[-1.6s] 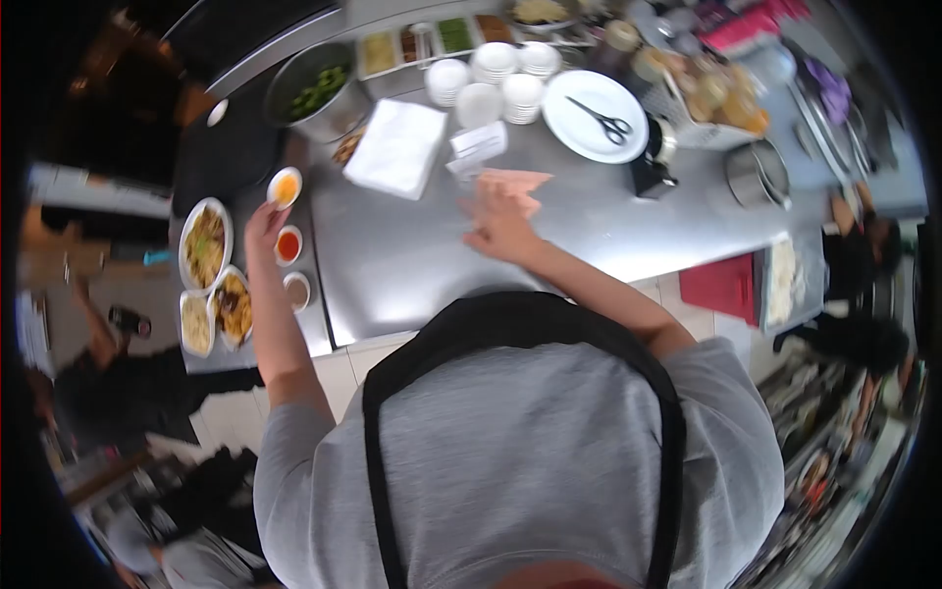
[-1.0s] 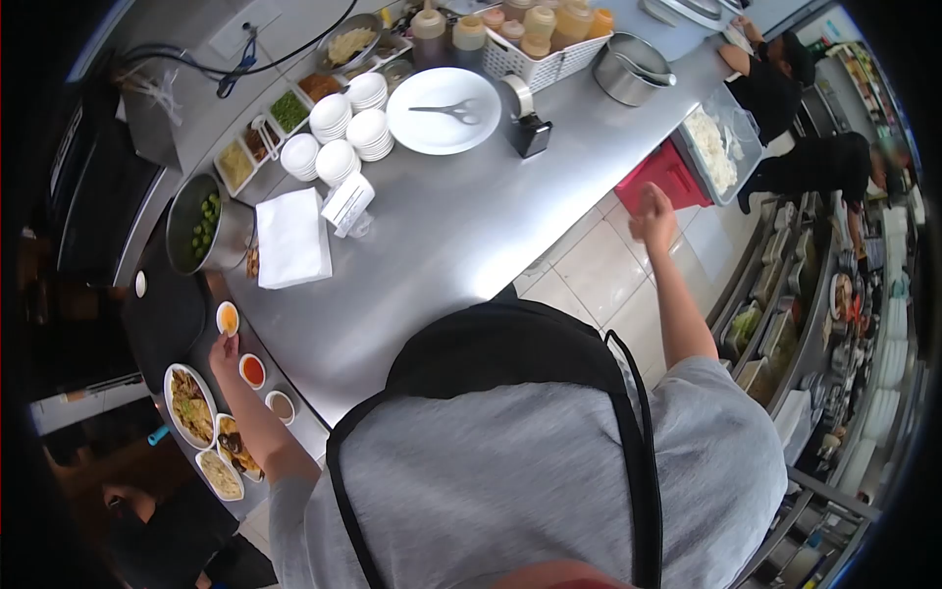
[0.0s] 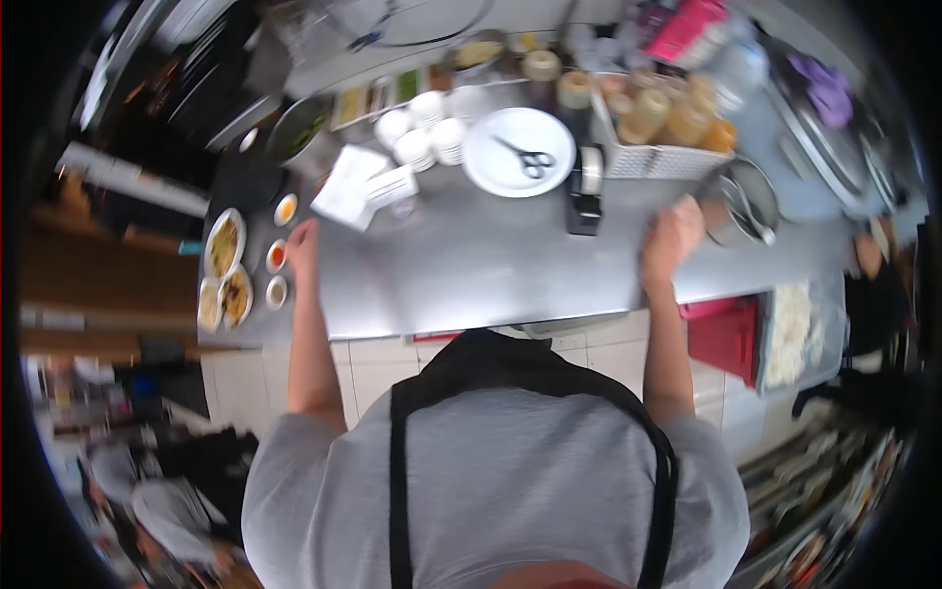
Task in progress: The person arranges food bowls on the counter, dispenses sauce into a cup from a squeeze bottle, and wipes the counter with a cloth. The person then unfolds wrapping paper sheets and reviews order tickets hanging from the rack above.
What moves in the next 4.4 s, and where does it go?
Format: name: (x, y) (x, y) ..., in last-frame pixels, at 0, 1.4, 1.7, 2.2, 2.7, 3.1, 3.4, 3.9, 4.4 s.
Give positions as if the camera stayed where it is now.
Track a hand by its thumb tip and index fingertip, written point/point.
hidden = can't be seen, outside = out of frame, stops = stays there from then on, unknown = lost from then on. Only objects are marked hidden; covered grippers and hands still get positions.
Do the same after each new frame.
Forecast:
pink wiping cloth: (683, 221) (646, 233) stops
stack of folded white paper sheets: (347, 187) (340, 267) (393, 259) (393, 250) (398, 234) (408, 229) (400, 230) (400, 230) (381, 241)
left hand: (312, 223)/(311, 220) (353, 283)/(350, 256) (399, 277)/(401, 247) (380, 272)/(378, 261) (371, 268)/(369, 256) (381, 267)/(380, 254) (384, 254)/(388, 240) (364, 249)/(370, 239) (384, 240)/(380, 227)
right hand: (660, 220)/(671, 202) (376, 206)/(369, 192) (423, 240)/(428, 209) (415, 269)/(409, 254) (404, 248)/(401, 243) (413, 229)/(409, 216) (426, 235)/(426, 222) (402, 237)/(405, 231) (418, 218)/(417, 219)

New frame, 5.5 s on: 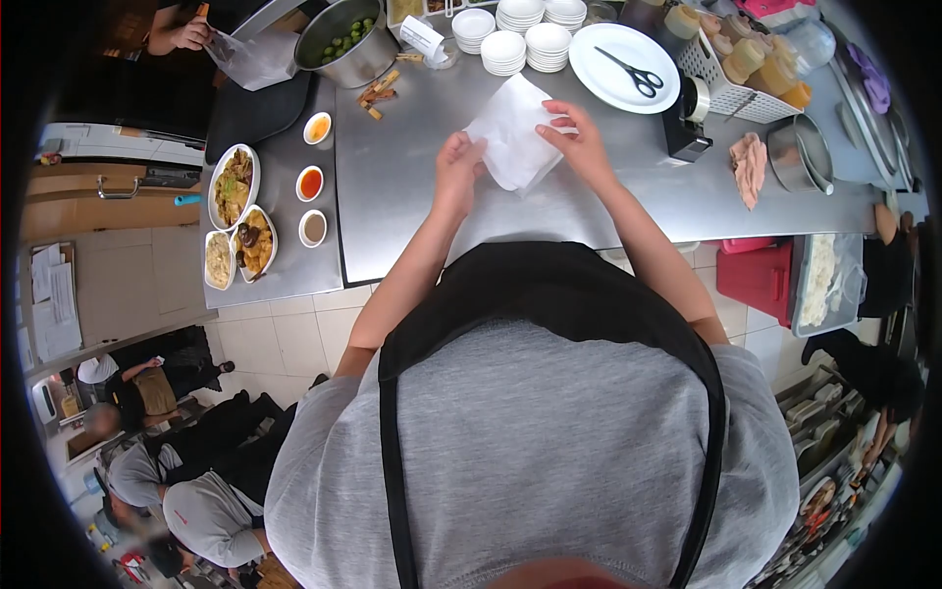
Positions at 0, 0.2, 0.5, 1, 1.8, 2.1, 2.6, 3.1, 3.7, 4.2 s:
white wrapping paper sheet: (515, 133) (515, 133) (504, 130) (516, 145) (500, 146) (495, 166) (518, 184) (529, 200) (565, 206) (557, 199)
left hand: (482, 137)/(484, 133) (473, 132)/(484, 118) (443, 128)/(458, 112) (515, 157)/(510, 120) (469, 145)/(465, 118) (475, 147)/(471, 120) (507, 174)/(498, 145) (504, 194)/(505, 159) (483, 184)/(476, 163) (507, 189)/(512, 175)
right hand: (540, 128)/(544, 107) (549, 114)/(558, 95) (550, 116)/(548, 123) (533, 125)/(524, 127) (533, 136)/(543, 109) (514, 157)/(517, 149) (521, 167)/(514, 166) (543, 181)/(536, 182) (611, 152)/(615, 146) (535, 113)/(533, 108)

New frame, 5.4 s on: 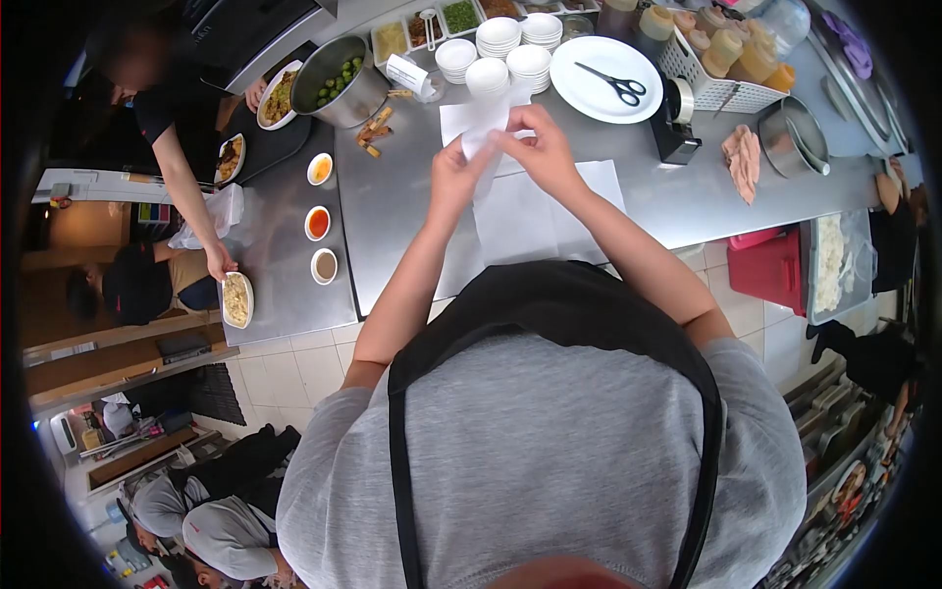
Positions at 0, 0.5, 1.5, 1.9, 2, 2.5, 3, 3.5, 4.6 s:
white wrapping paper sheet: (487, 130) (505, 176) (553, 215) (547, 214) (547, 214) (547, 214) hidden hidden hidden
white wrapping paper sheet: hidden hidden (494, 137) (489, 121) (492, 117) (504, 143) (549, 206) (546, 212) (543, 212)
left hand: (486, 140)/(486, 132) (486, 173)/(485, 164) (498, 138)/(496, 127) (477, 114)/(476, 113) (475, 113)/(473, 112) (480, 140)/(485, 135) (477, 200)/(474, 190) (485, 212)/(468, 192) (519, 223)/(516, 204)
right hand: (495, 133)/(507, 121) (532, 166)/(536, 155) (603, 176)/(614, 144) (556, 153)/(562, 132) (527, 144)/(533, 130) (515, 140)/(519, 143) (624, 167)/(628, 169) (617, 177)/(623, 176) (565, 205)/(568, 180)

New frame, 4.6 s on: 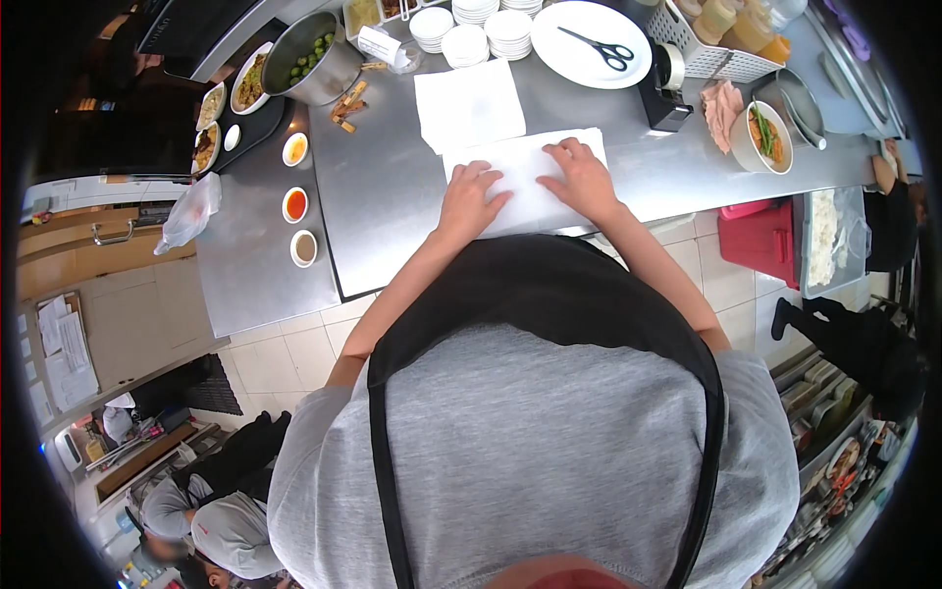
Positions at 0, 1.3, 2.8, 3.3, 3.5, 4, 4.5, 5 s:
white wrapping paper sheet: hidden (459, 99) (529, 180) (529, 182) (525, 187) (525, 187) (525, 187) hidden
white wrapping paper sheet: hidden hidden hidden (473, 103) (465, 100) (474, 106) (498, 125) (529, 182)
left hand: (501, 193)/(497, 174) (460, 108)/(455, 101) (461, 175)/(450, 165) (464, 101)/(461, 91) (448, 88)/(445, 85) (456, 98)/(456, 92) (439, 114)/(446, 107) (454, 175)/(456, 176)
right hand: (550, 173)/(552, 147) (490, 117)/(495, 110) (596, 151)/(609, 146) (573, 144)/(583, 118) (563, 138)/(573, 114) (491, 109)/(496, 105) (564, 107)/(561, 110) (624, 156)/(624, 156)

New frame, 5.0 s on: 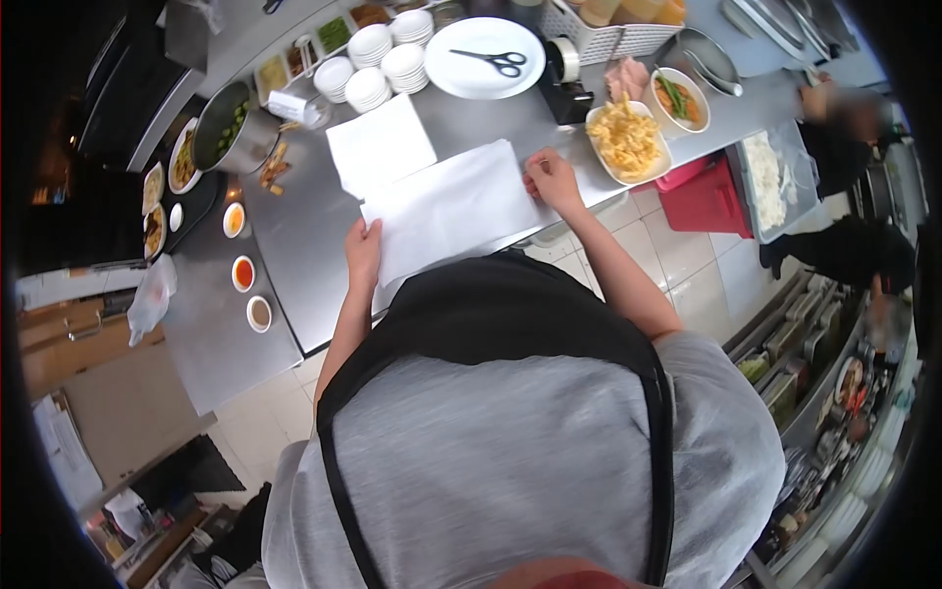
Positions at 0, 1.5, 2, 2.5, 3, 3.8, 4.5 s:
white bowl of golden fried food: (629, 141) (426, 178) (409, 178) (400, 170) (379, 190) (174, 292) (73, 292)
left hand: (378, 216)/(380, 216) (339, 149)/(372, 115) (330, 129)/(371, 115) (320, 164)/(330, 137) (344, 196)/(361, 184) (209, 291)/(211, 284) (165, 227)/(158, 225)
right hand: (534, 158)/(534, 158) (498, 149)/(485, 143) (477, 144)/(466, 142) (470, 144)/(459, 136) (449, 149)/(440, 140) (465, 155)/(460, 139) (478, 154)/(475, 142)

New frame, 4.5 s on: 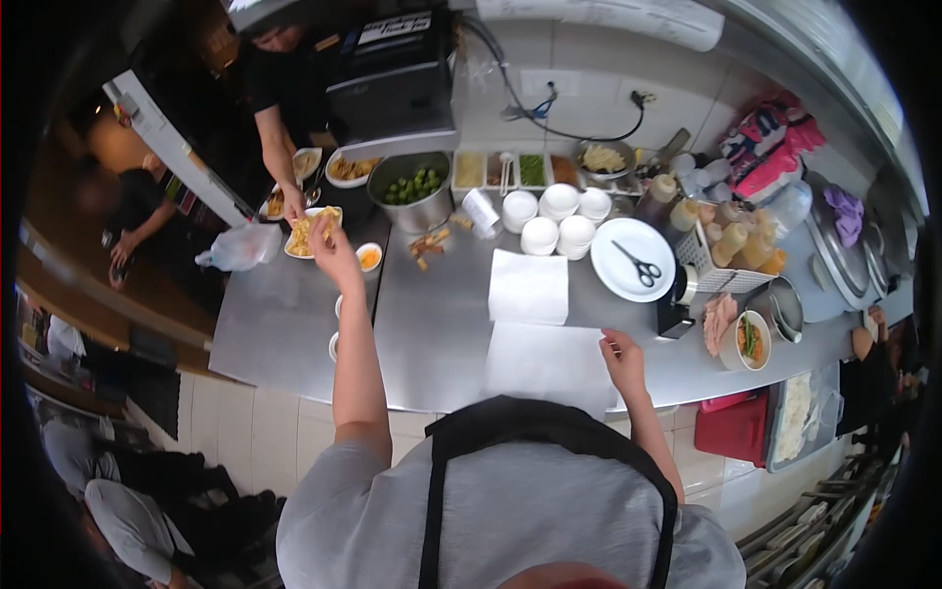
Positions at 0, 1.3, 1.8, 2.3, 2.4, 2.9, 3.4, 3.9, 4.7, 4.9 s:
brown wooden clothespin: hidden hidden hidden hidden hidden hidden (419, 247) (413, 252) (383, 287) (390, 301)

